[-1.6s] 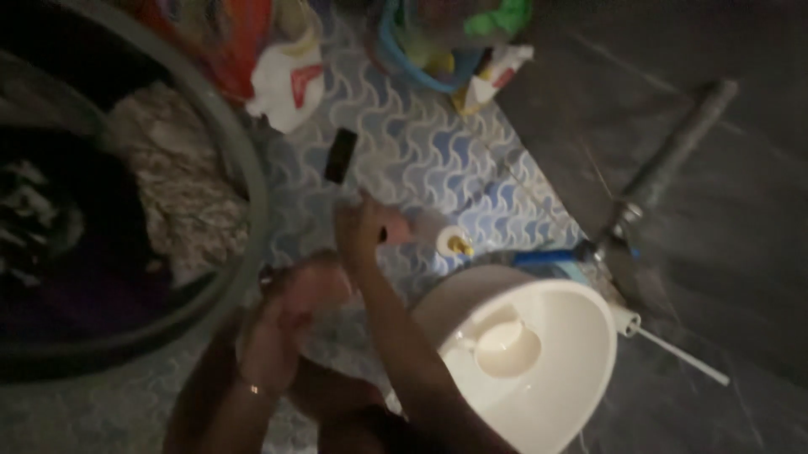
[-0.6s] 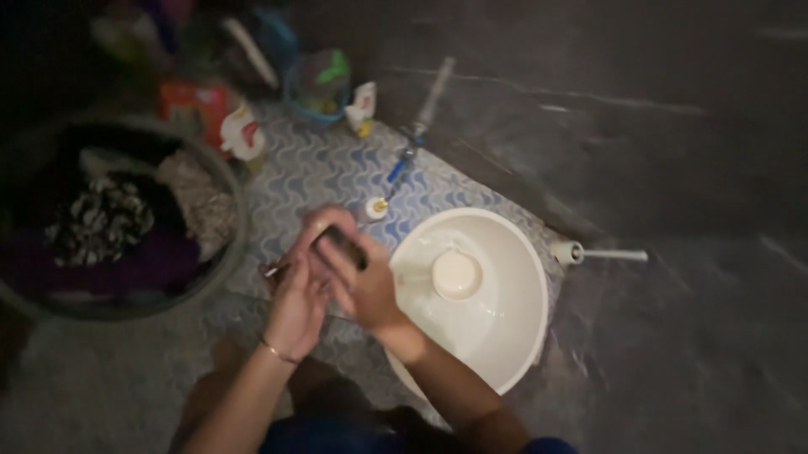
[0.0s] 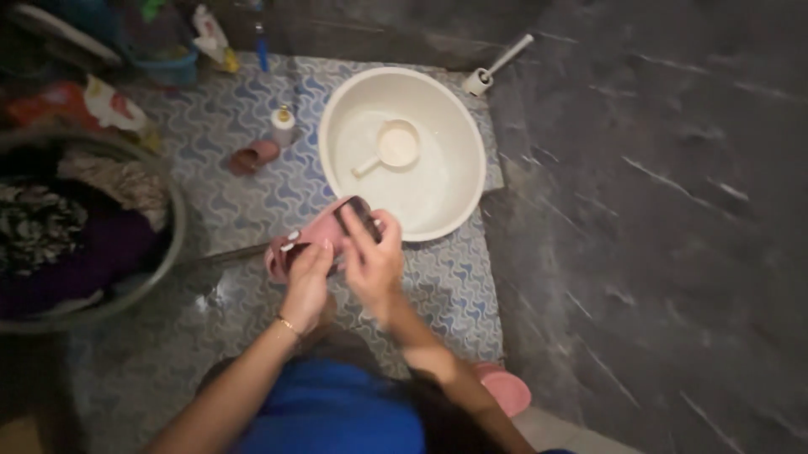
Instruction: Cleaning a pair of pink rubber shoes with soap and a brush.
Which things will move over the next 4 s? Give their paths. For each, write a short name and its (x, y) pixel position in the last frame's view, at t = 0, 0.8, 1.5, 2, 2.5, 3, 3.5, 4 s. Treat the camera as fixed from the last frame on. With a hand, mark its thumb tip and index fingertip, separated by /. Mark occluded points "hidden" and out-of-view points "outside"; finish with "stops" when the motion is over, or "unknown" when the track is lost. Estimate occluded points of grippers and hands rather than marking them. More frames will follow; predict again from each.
pink rubber clog: (311, 238) (472, 271) (435, 283) (376, 278) (340, 304) (335, 285) (344, 292) (339, 308)
black scrub brush: (359, 221) (513, 269) (475, 263) (411, 268) (371, 289) (342, 330) (355, 304) (382, 280)
left hand: (327, 242)/(342, 241) (461, 280)/(468, 285) (417, 272)/(431, 291) (350, 292)/(359, 283) (311, 317)/(318, 312) (307, 305)/(319, 311) (311, 308)/(320, 315) (300, 318)/(311, 321)
right hand: (354, 231)/(355, 201) (498, 274)/(502, 262) (469, 272)/(464, 254) (403, 295)/(402, 263) (358, 313)/(345, 288) (352, 325)/(336, 304) (353, 329)/(335, 302) (362, 317)/(354, 292)

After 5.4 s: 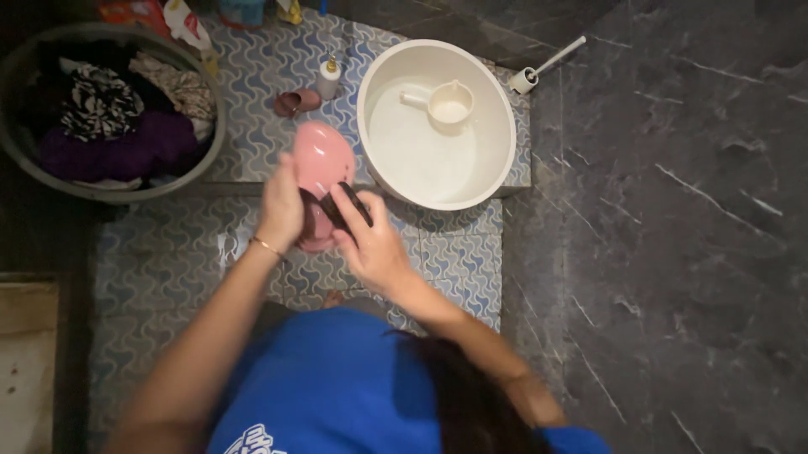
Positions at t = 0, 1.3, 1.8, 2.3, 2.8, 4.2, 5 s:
pink rubber clog: (322, 180) (352, 213) (338, 181) (357, 208) (355, 219) (350, 212) (353, 223)
black scrub brush: (347, 209) (385, 178) (375, 206) (400, 160) (407, 195) (403, 199) (360, 167)
left hand: (292, 163)/(308, 176) (343, 193)/(344, 180) (318, 170)/(349, 168) (333, 188)/(353, 181) (346, 213)/(352, 189) (352, 229)/(339, 206) (364, 240)/(346, 215)
right hand: (346, 213)/(348, 170) (375, 188)/(383, 153) (371, 205)/(382, 171) (387, 178)/(397, 142) (394, 199)/(398, 162) (399, 215)/(392, 180) (364, 190)/(357, 154)

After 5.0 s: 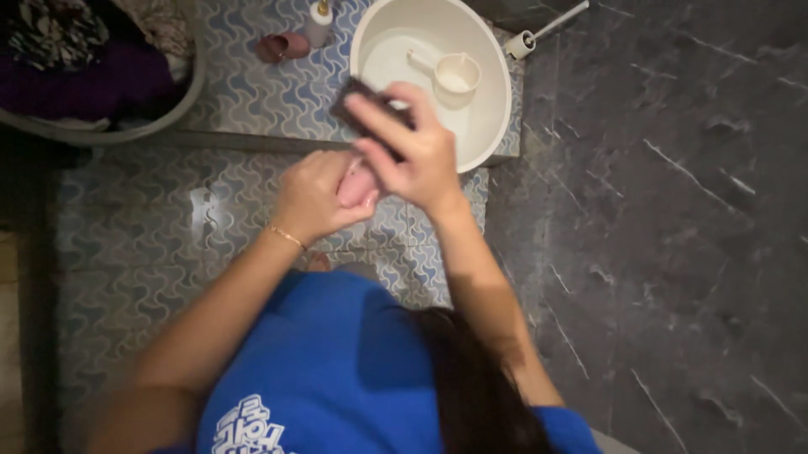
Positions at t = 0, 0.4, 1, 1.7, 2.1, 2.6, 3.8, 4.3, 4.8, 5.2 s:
pink rubber clog: (357, 180) (340, 166) (346, 133) (342, 158) (331, 133) (344, 145) (324, 90) (360, 127) (349, 160) (345, 157)
black scrub brush: (374, 119) (389, 125) (339, 165) (386, 109) (370, 133) (382, 118) (369, 185) (419, 149) (389, 148) (398, 155)
left hand: (367, 199)/(350, 171) (354, 193)/(335, 131) (334, 152)/(330, 138) (326, 155)/(328, 144) (326, 141)/(332, 135) (353, 97)/(368, 96) (332, 82)/(340, 87) (356, 131)/(369, 141) (351, 161)/(350, 123) (372, 177)/(362, 140)
right hand: (375, 144)/(373, 103) (372, 148)/(375, 107) (341, 171)/(342, 135) (359, 144)/(369, 106) (361, 158)/(370, 125) (364, 143)/(374, 104) (369, 186)/(377, 154) (379, 153)/(438, 123) (374, 167)/(411, 122) (377, 167)/(402, 111)

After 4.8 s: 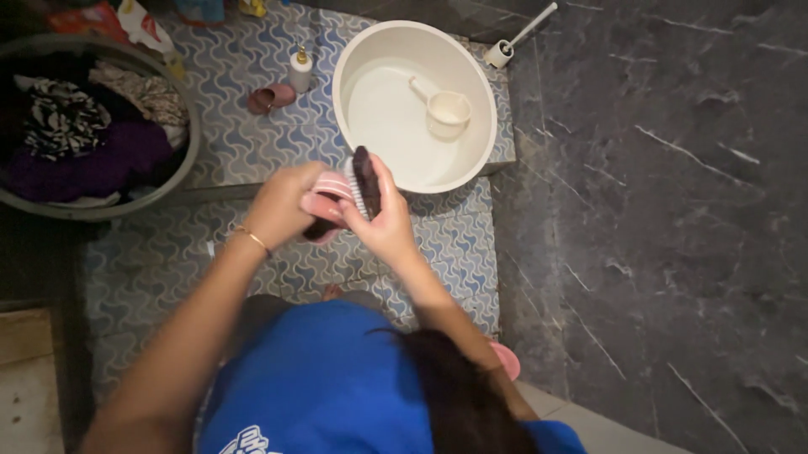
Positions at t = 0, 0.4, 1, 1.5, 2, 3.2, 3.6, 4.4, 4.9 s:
pink rubber clog: (328, 199) (323, 198) (332, 216) (326, 197) (342, 221) (329, 195) (328, 180) (315, 162) (342, 184)
black scrub brush: (362, 183) (364, 191) (371, 212) (372, 174) (343, 168) (355, 171) (361, 176) (359, 171) (362, 204)
left hand: (330, 200)/(324, 165) (352, 212)/(337, 179) (356, 216)/(348, 190) (349, 204)/(339, 179) (353, 203)/(351, 188) (337, 148)/(343, 151) (328, 144)/(325, 139) (311, 150)/(317, 150) (328, 162)/(332, 158)
right hand: (351, 203)/(379, 155) (347, 205)/(359, 150) (354, 212)/(368, 168) (361, 193)/(373, 150) (340, 193)/(360, 141) (353, 167)/(373, 117) (355, 183)/(369, 136) (357, 188)/(377, 145) (346, 225)/(352, 177)

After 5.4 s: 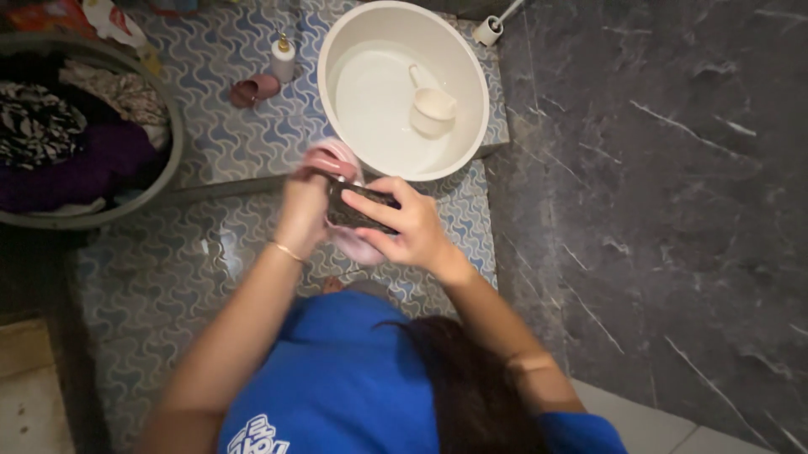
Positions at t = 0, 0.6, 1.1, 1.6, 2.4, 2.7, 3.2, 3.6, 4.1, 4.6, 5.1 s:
pink rubber clog: (338, 195) (316, 160) (324, 172) (346, 169) (338, 183) (320, 172) (336, 150) (323, 139) (278, 122) (308, 145) (334, 135)
black scrub brush: (361, 208) (359, 190) (388, 147) (405, 144) (381, 148) (371, 162) (343, 157) (347, 164) (355, 202) (355, 185) (327, 177)
left hand: (331, 161)/(338, 158) (292, 155)/(280, 137) (320, 181)/(293, 153) (348, 206)/(303, 155) (328, 199)/(343, 189) (275, 183)/(328, 156) (265, 186)/(344, 164) (294, 219)/(336, 183) (238, 201)/(310, 156) (213, 195)/(309, 154) (211, 185)/(312, 142)
right hand: (350, 229)/(340, 189) (357, 200)/(366, 159) (372, 164)/(386, 126) (386, 169)/(418, 115) (365, 176)/(382, 118) (366, 172)/(371, 128) (344, 190)/(347, 145) (346, 198)/(354, 147) (341, 220)/(344, 173) (331, 213)/(337, 159) (331, 207)/(332, 155)

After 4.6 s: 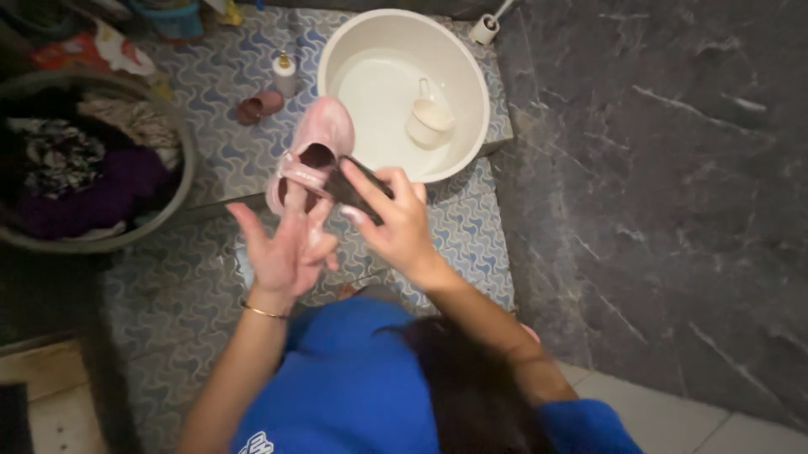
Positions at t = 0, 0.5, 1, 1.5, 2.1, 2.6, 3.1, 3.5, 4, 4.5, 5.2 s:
pink rubber clog: (312, 155) (336, 144) (352, 169) (364, 159) (361, 171) (326, 185) (320, 193) (326, 191) (306, 166) (333, 184) (346, 212)
black scrub brush: (359, 190) (331, 183) (383, 173) (345, 202) (364, 210) (365, 218) (377, 170) (384, 166) (326, 213) (407, 159) (396, 148)
left hand: (225, 207)/(314, 164) (223, 197)/(315, 152) (297, 184)/(320, 173) (303, 188)/(327, 173) (315, 194)/(335, 181) (348, 219)/(353, 201) (343, 225)/(347, 219) (340, 218)/(349, 211) (252, 201)/(307, 191) (265, 199)/(284, 225) (321, 215)/(347, 204)
right hand: (337, 218)/(339, 166) (337, 213)/(335, 162) (383, 198)/(393, 147) (352, 226)/(344, 188) (359, 235)/(351, 200) (366, 222)/(369, 174) (366, 193)/(364, 143) (374, 187)/(370, 140) (336, 222)/(336, 171) (374, 181)/(390, 154) (383, 178)/(393, 129)

